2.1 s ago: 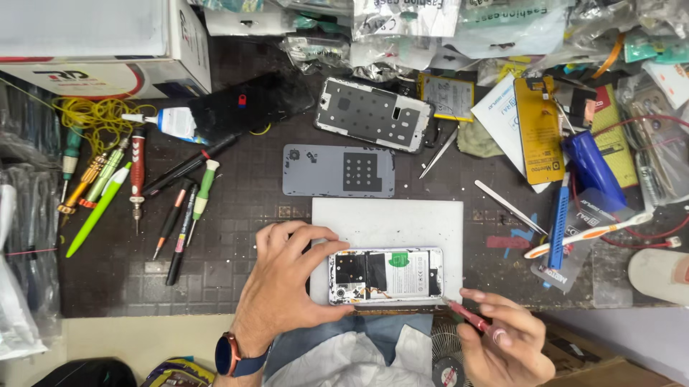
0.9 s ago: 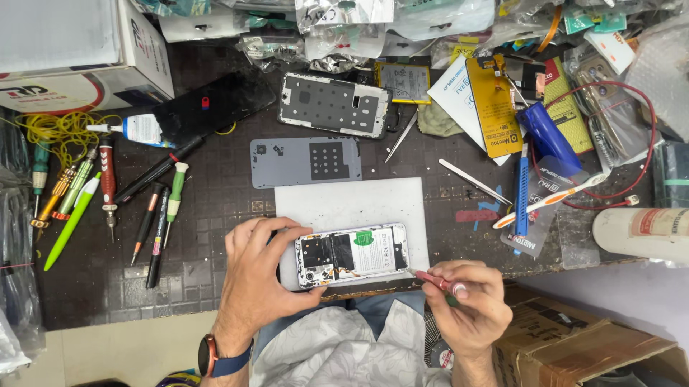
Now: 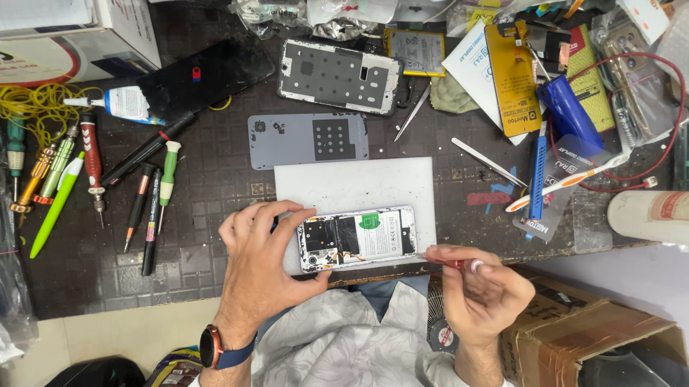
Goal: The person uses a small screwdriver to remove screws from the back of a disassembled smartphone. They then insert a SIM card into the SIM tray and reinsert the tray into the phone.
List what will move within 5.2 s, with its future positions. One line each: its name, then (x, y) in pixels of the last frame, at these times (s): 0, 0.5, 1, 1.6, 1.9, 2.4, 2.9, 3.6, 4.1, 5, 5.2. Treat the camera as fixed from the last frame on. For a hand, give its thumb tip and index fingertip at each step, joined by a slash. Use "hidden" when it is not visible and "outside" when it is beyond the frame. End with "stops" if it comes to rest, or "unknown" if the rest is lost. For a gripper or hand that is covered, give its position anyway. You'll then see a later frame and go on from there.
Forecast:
red metal precision screwdriver: (452, 262) (468, 256) (487, 257) (459, 259) (451, 259) (440, 275) (442, 277) (441, 272) (441, 269) (445, 267) (449, 272)
left hand: (325, 273)/(311, 217) (378, 289)/(351, 222) (386, 242)/(388, 233) (317, 144)/(320, 133) (316, 144)/(319, 130) (318, 160)/(306, 127) (302, 202)/(294, 184) (301, 205)/(295, 192) stops
right hand: (445, 265)/(484, 266) (465, 257)/(513, 254) (483, 256)/(538, 260) (450, 261)/(493, 260) (445, 264)/(485, 258) (431, 277)/(460, 280) (428, 285)/(460, 283) (434, 271)/(469, 276) (432, 272)/(469, 274) (445, 272)/(481, 272) (434, 273)/(485, 276)

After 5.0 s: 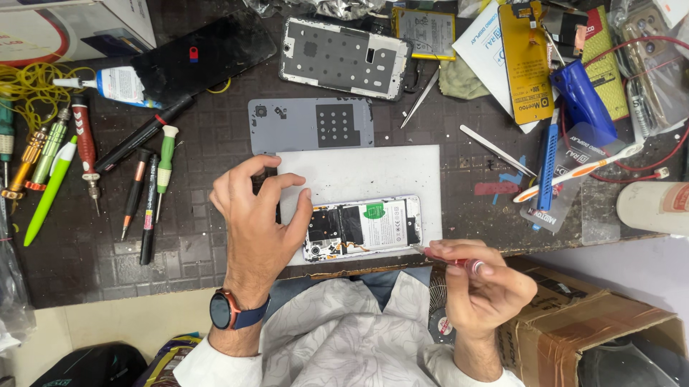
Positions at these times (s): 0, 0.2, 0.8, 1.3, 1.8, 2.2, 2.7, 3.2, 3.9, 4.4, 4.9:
red metal precision screwdriver: (450, 258) (454, 262) (456, 260) (452, 259) (462, 254) (479, 243) (464, 233) (454, 227) stops
left hand: (307, 195)/(300, 183) (307, 195)/(300, 183) (310, 196)/(301, 183) (311, 196)/(302, 183) (307, 195)/(299, 182) (399, 259)/(388, 232) (403, 253)/(397, 230) stops
right hand: (450, 262)/(487, 263) (439, 264)/(491, 268) (449, 261)/(494, 266) (436, 262)/(491, 267) (446, 251)/(501, 257) (470, 242)/(522, 246) (452, 230)/(502, 238) (442, 227)/(491, 229) (447, 233)/(493, 233) (440, 235)/(491, 234) (436, 230)/(493, 232)

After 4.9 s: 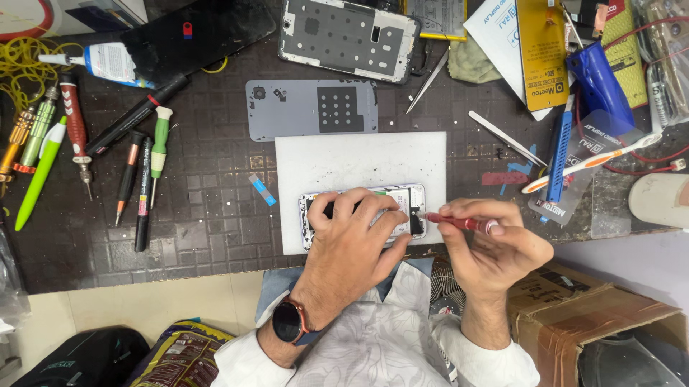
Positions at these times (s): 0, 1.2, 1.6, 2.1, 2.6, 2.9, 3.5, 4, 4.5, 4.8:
red metal precision screwdriver: (461, 223) (459, 210) (461, 208) (460, 210) (459, 211) (461, 207) (474, 192) (452, 196) (396, 210) (378, 213)
left hand: (406, 240)/(399, 219) (342, 250)/(316, 185) (340, 247)/(319, 180) (342, 253)/(321, 180) (341, 256)/(321, 179) (342, 253)/(321, 178) (370, 255)/(349, 206) (370, 217)/(365, 212) (330, 145)/(311, 91) (314, 204)/(301, 162)
right hand: (441, 221)/(501, 224) (444, 210)/(495, 212) (445, 204)/(500, 207) (453, 210)/(496, 208) (440, 213)/(495, 213) (446, 209)/(504, 206) (467, 194)/(523, 182) (446, 196)/(497, 186) (393, 211)/(438, 199) (372, 216)/(412, 205)

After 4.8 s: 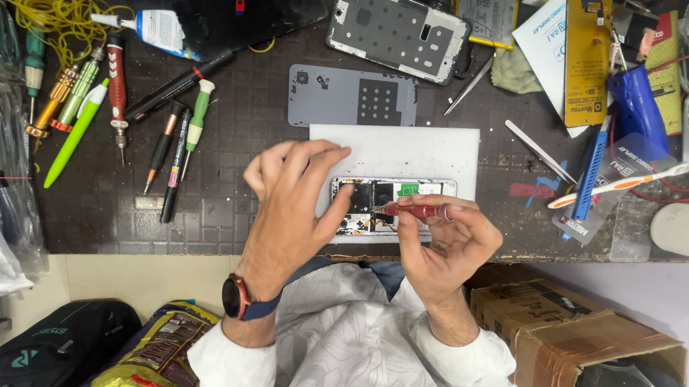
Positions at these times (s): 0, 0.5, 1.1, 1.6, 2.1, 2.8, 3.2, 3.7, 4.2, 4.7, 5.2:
red metal precision screwdriver: (415, 211) (405, 216) (393, 216) (390, 216) (396, 209) (394, 209) (390, 212) (395, 213) (397, 209) (397, 208) (410, 192)
left hand: (351, 195)/(345, 151) (321, 205)/(342, 173) (321, 208)/(343, 175) (321, 210)/(343, 173) (325, 213)/(343, 173) (325, 214)/(342, 174) (328, 213)/(343, 173) (330, 210)/(345, 174) (330, 211)/(345, 175) (335, 212)/(344, 172) (354, 215)/(347, 198)
right hand: (406, 213)/(453, 207) (395, 219)/(438, 215) (377, 234)/(414, 222) (378, 224)/(408, 220) (391, 213)/(417, 209) (385, 217)/(410, 208) (387, 220)/(408, 211) (385, 219)/(412, 208) (393, 215)/(418, 205) (387, 213)/(420, 202) (404, 195)/(459, 183)

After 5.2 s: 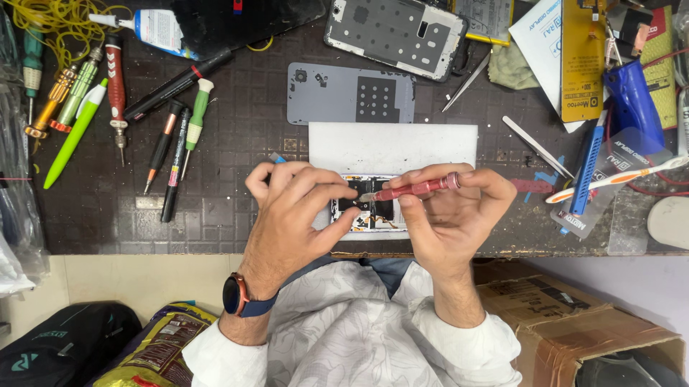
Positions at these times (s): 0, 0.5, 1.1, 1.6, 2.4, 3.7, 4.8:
red metal precision screwdriver: (411, 189) (402, 188) (376, 200) (366, 201) (365, 201) (369, 199) (369, 192)
left hand: (356, 213)/(349, 196) (332, 164)/(324, 161) (339, 125)/(333, 114) (339, 159)/(335, 151) (338, 168)/(340, 161) (274, 158)/(271, 154) (281, 156)/(277, 154)
right hand: (405, 193)/(460, 180) (396, 192)/(446, 179) (364, 206)/(395, 197) (357, 213)/(381, 209) (357, 211)/(385, 205) (366, 209)/(387, 198) (370, 201)/(394, 190)

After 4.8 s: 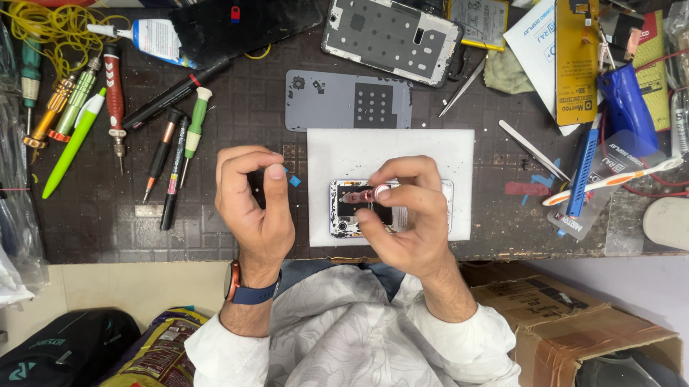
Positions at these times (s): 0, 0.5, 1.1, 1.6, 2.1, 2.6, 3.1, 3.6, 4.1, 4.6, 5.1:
red metal precision screwdriver: (366, 196) (371, 198) (369, 193) (389, 179) (414, 159) (407, 172) (386, 186) (380, 186) (354, 195) (342, 200) (351, 194)
left hand: (277, 161)/(274, 159) (279, 162)/(276, 159) (281, 162)/(277, 159) (295, 167)/(291, 163) (352, 190)/(346, 180) (307, 148)/(301, 141) (312, 129)/(305, 122) (327, 118)/(316, 108) (318, 176)/(313, 168) (327, 184)/(324, 175) (324, 184)/(323, 175)
right hand: (367, 204)/(390, 193) (359, 203)/(389, 190) (370, 201)/(393, 191) (399, 175)/(431, 160) (430, 159)/(467, 145) (421, 171)/(458, 164) (392, 189)/(425, 182) (379, 191)/(412, 183) (348, 202)/(365, 193) (341, 208)/(351, 202) (340, 201)/(359, 187)

